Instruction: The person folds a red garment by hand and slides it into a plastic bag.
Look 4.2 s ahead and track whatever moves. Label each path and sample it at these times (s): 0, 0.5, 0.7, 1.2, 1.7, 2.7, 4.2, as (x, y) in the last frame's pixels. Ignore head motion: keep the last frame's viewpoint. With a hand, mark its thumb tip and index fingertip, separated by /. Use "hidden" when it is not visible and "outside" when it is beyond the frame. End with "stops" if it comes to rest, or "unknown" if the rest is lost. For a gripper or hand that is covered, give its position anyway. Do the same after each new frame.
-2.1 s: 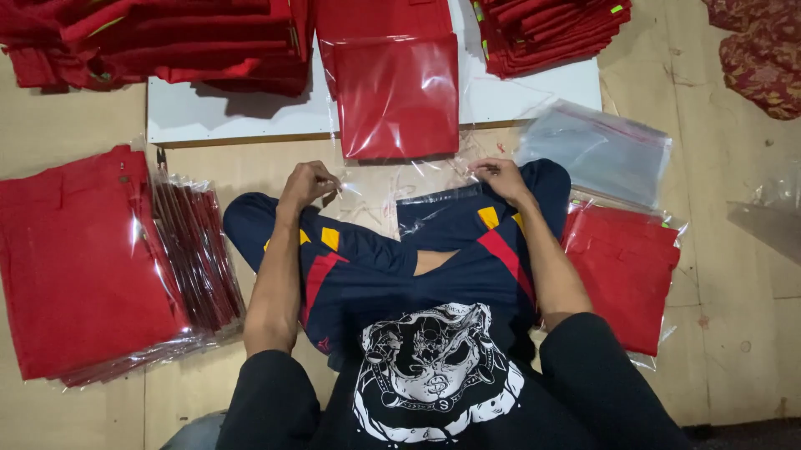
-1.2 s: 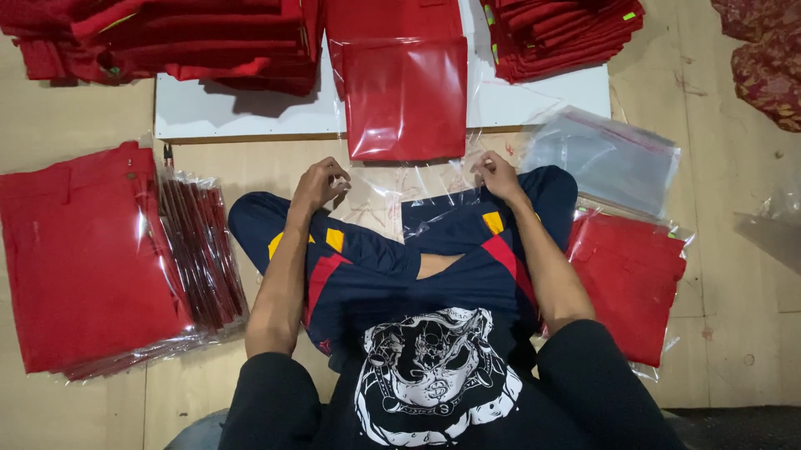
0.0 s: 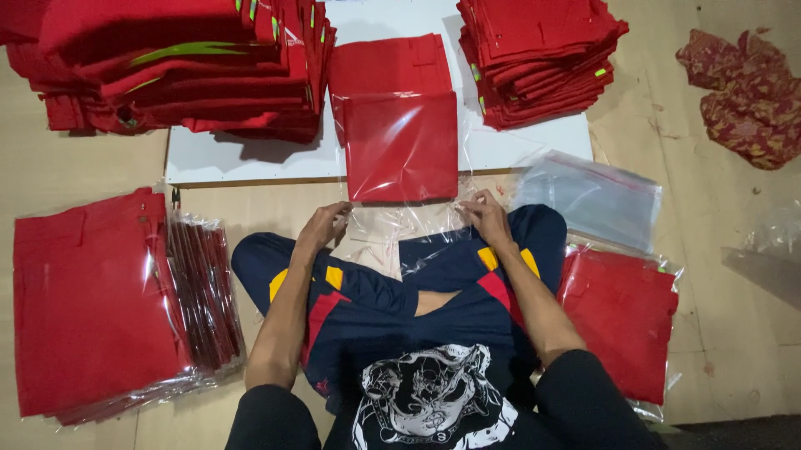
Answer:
left hand: (343, 222)/(352, 208) (342, 218)/(348, 216) (345, 218)/(350, 214) (343, 217)/(347, 215) (341, 214)/(348, 207) (346, 200)/(351, 199) (345, 188)/(344, 187)
right hand: (466, 211)/(459, 204) (470, 206)/(463, 203) (476, 204)/(465, 196) (472, 206)/(465, 202) (479, 197)/(470, 191) (476, 185)/(472, 180) (477, 174)/(477, 174)

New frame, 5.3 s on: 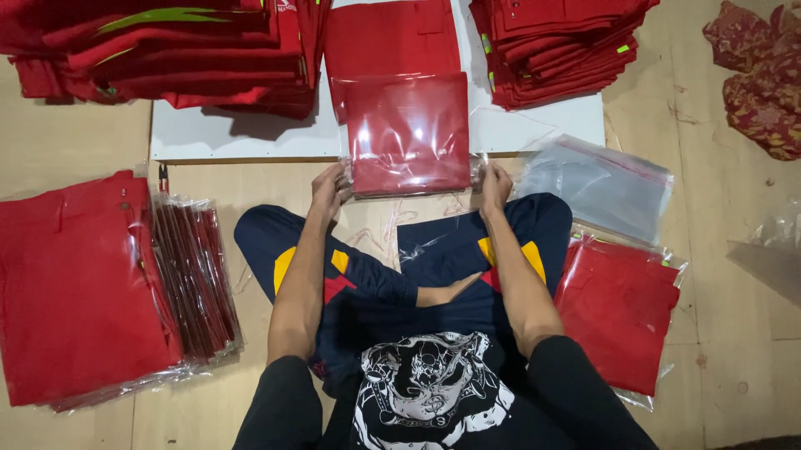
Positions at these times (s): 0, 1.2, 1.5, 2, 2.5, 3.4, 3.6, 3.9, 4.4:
folded red garment in clear plastic bag: (408, 135) (410, 139) (411, 140) (412, 144) (412, 145) (410, 146) (408, 146) (409, 147) (411, 166)
left hand: (347, 160)/(348, 160) (343, 154)/(346, 160) (352, 159)/(352, 160) (354, 160)/(355, 160) (353, 160)/(355, 162) (350, 159)/(353, 163) (349, 158)/(352, 163) (357, 157)/(348, 153) (374, 175)/(367, 154)
right hand: (486, 160)/(486, 160) (482, 149)/(481, 152) (489, 157)/(488, 158) (488, 157)/(486, 159) (493, 153)/(489, 156) (486, 163)/(485, 168) (488, 161)/(483, 170) (472, 163)/(479, 157) (464, 171)/(468, 175)

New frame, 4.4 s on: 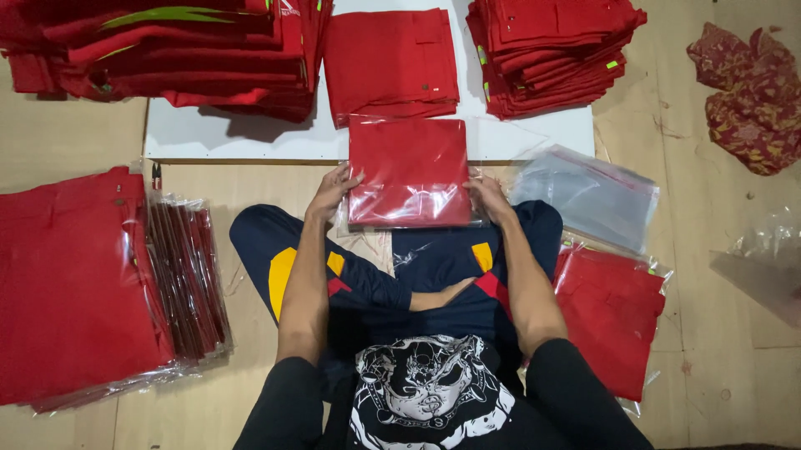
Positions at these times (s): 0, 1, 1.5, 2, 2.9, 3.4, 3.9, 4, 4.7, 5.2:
left hand: (371, 180)/(365, 159) (338, 166)/(335, 153) (411, 161)/(408, 136) (408, 163)/(407, 137) (408, 162)/(406, 135) (394, 149)/(381, 121) (394, 149)/(380, 122) (393, 151)/(380, 123) (403, 174)/(392, 148) (403, 174)/(391, 148)
right hand: (459, 179)/(463, 183) (462, 174)/(483, 151) (412, 166)/(418, 141) (411, 167)/(417, 141) (410, 166)/(425, 135) (413, 151)/(429, 126) (413, 152)/(430, 125) (413, 155)/(432, 127) (406, 181)/(420, 151) (406, 180)/(420, 150)

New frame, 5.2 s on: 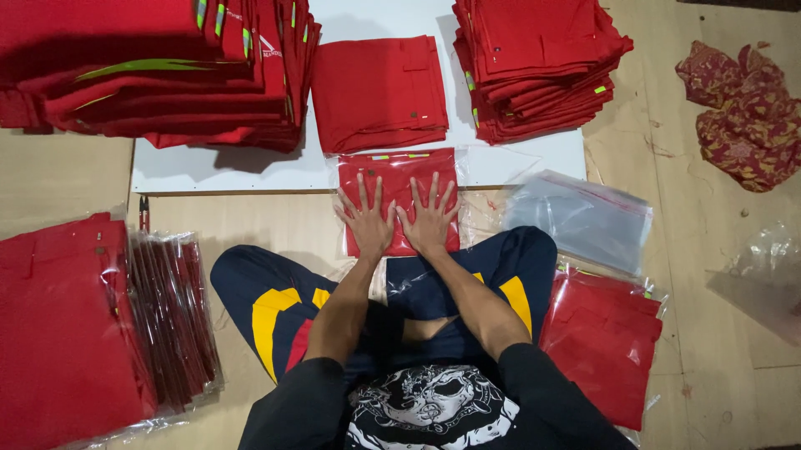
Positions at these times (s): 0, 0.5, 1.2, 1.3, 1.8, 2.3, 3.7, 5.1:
folded red garment in clear plastic bag: (399, 202) (399, 202) (398, 202) (398, 202) (399, 202) (398, 201) (400, 202) (480, 184)
left hand: (394, 201)/(381, 176) (393, 201)/(381, 176) (393, 201)/(381, 175) (394, 201)/(382, 175) (394, 201)/(382, 175) (393, 201)/(381, 176) (394, 201)/(382, 175) (448, 140)/(430, 122)
right hand: (398, 207)/(410, 178) (397, 207)/(410, 178) (398, 206)/(409, 177) (398, 208)/(409, 177) (397, 207)/(410, 178) (398, 207)/(409, 178) (398, 207)/(411, 178) (538, 208)/(554, 214)

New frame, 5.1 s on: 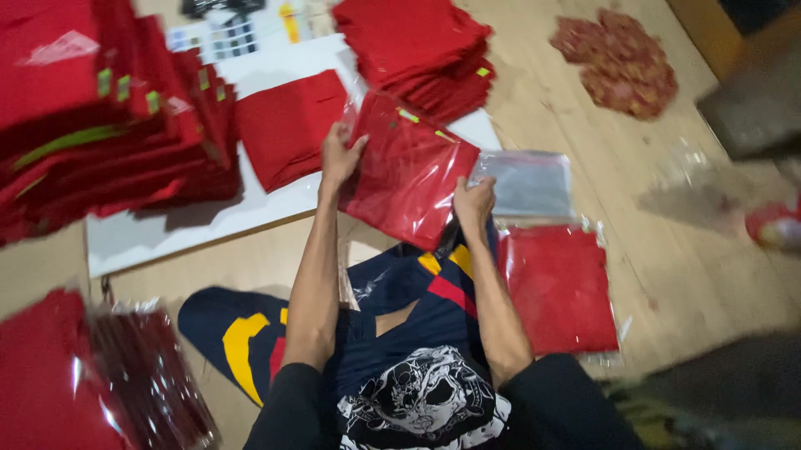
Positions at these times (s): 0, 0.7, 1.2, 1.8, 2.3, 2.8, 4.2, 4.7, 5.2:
folded red garment in clear plastic bag: (407, 169) (575, 305) (572, 293) (571, 290) (569, 291) (565, 293) (558, 288) stops
empty clear plastic bag: hidden hidden hidden hidden hidden hidden (504, 179) (484, 181) (449, 181)
left hand: (367, 137)/(349, 126) (557, 257)/(560, 219) (560, 258)/(561, 235) (550, 270)/(557, 238) (549, 278)/(556, 246) (524, 229)/(529, 219) (449, 198)/(441, 201) (439, 197)/(431, 199) (407, 194)/(399, 193)
right hand: (463, 177)/(479, 180) (588, 244)/(586, 251) (574, 244)/(582, 233) (570, 247)/(588, 233) (564, 252)/(584, 235) (557, 255)/(581, 232) (472, 189)/(471, 193) (471, 190)/(472, 193) (480, 184)/(497, 181)

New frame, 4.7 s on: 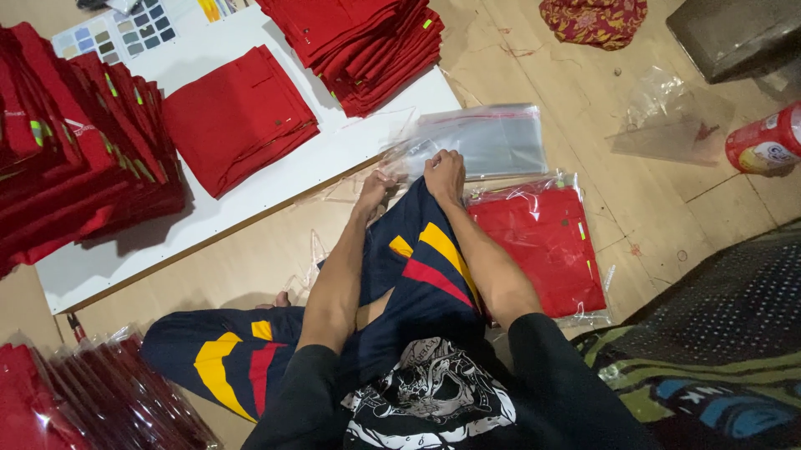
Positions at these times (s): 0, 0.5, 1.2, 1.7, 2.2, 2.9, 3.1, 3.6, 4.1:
empty clear plastic bag: (444, 150) (405, 159) (291, 185) (314, 211) (314, 201) (324, 201) (343, 196) (382, 202) (279, 188)
left hand: (400, 177)/(393, 179) (363, 182)/(355, 182) (216, 161)/(216, 174) (282, 165)/(280, 162) (246, 157)/(246, 157) (276, 209)/(281, 201) (312, 197)/(299, 196) (389, 214)/(371, 205) (195, 231)/(170, 228)
right hand: (432, 162)/(434, 165) (439, 154)/(458, 146) (428, 156)/(430, 159) (335, 192)/(333, 164) (341, 195)/(344, 189) (343, 130)/(345, 130) (359, 145)/(360, 154) (368, 151)/(371, 136) (345, 181)/(349, 154)

